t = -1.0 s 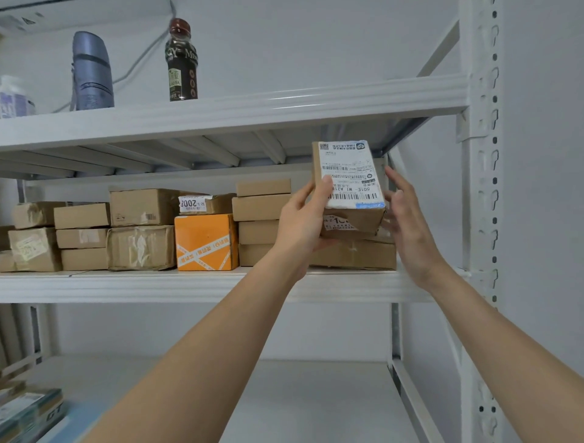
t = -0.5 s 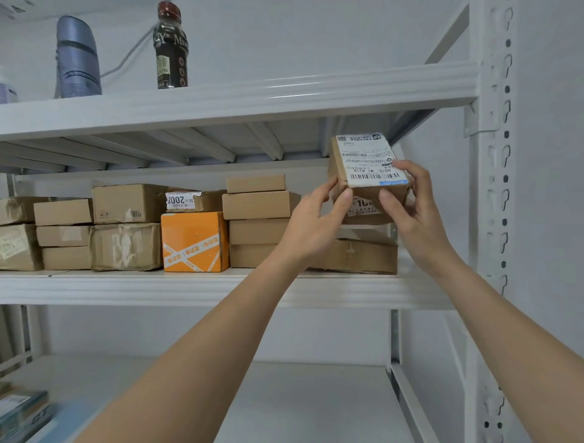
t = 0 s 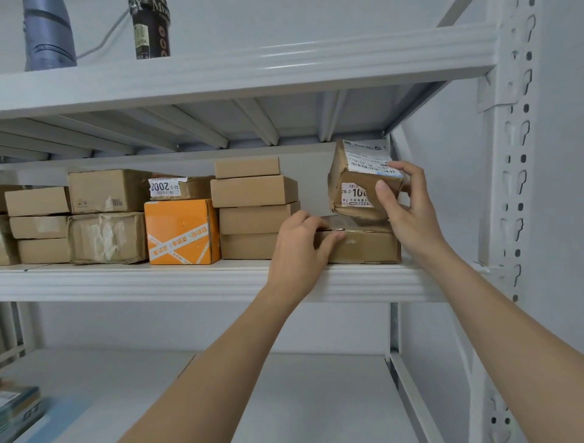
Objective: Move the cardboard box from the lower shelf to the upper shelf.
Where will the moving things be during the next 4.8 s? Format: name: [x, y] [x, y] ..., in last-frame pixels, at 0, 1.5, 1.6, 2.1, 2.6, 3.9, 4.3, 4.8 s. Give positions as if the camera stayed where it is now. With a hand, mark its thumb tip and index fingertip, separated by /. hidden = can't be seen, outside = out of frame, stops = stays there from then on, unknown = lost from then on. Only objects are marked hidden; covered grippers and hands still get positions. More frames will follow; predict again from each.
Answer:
small cardboard box with white shipping label: [365, 181] [322, 202] [322, 202] hidden hidden hidden hidden hidden
flat brown taped cardboard box: [358, 243] [330, 249] [330, 249] hidden hidden hidden hidden hidden
white pad with blue edges: [46, 422] [46, 422] [46, 422] [46, 422] [46, 422] outside outside [82, 440]
cardboard box with yellow tape: hidden outside outside outside outside outside outside [71, 363]
small narrow cardboard box: hidden outside outside outside outside outside [44, 381] [117, 368]
cardboard box with green-printed tape: [16, 409] [16, 409] [16, 409] [16, 409] [16, 409] [39, 428] [100, 407] [173, 386]
flat cardboard box with small white sticker: hidden outside outside outside outside outside [17, 419] [96, 405]
left hand: [340, 231]/[326, 231] [173, 296]/[184, 283] [117, 308]/[130, 294] outside outside outside outside outside
right hand: [378, 181]/[387, 162] [295, 238]/[280, 234] [234, 248]/[215, 245] outside outside outside outside [158, 441]/[168, 440]

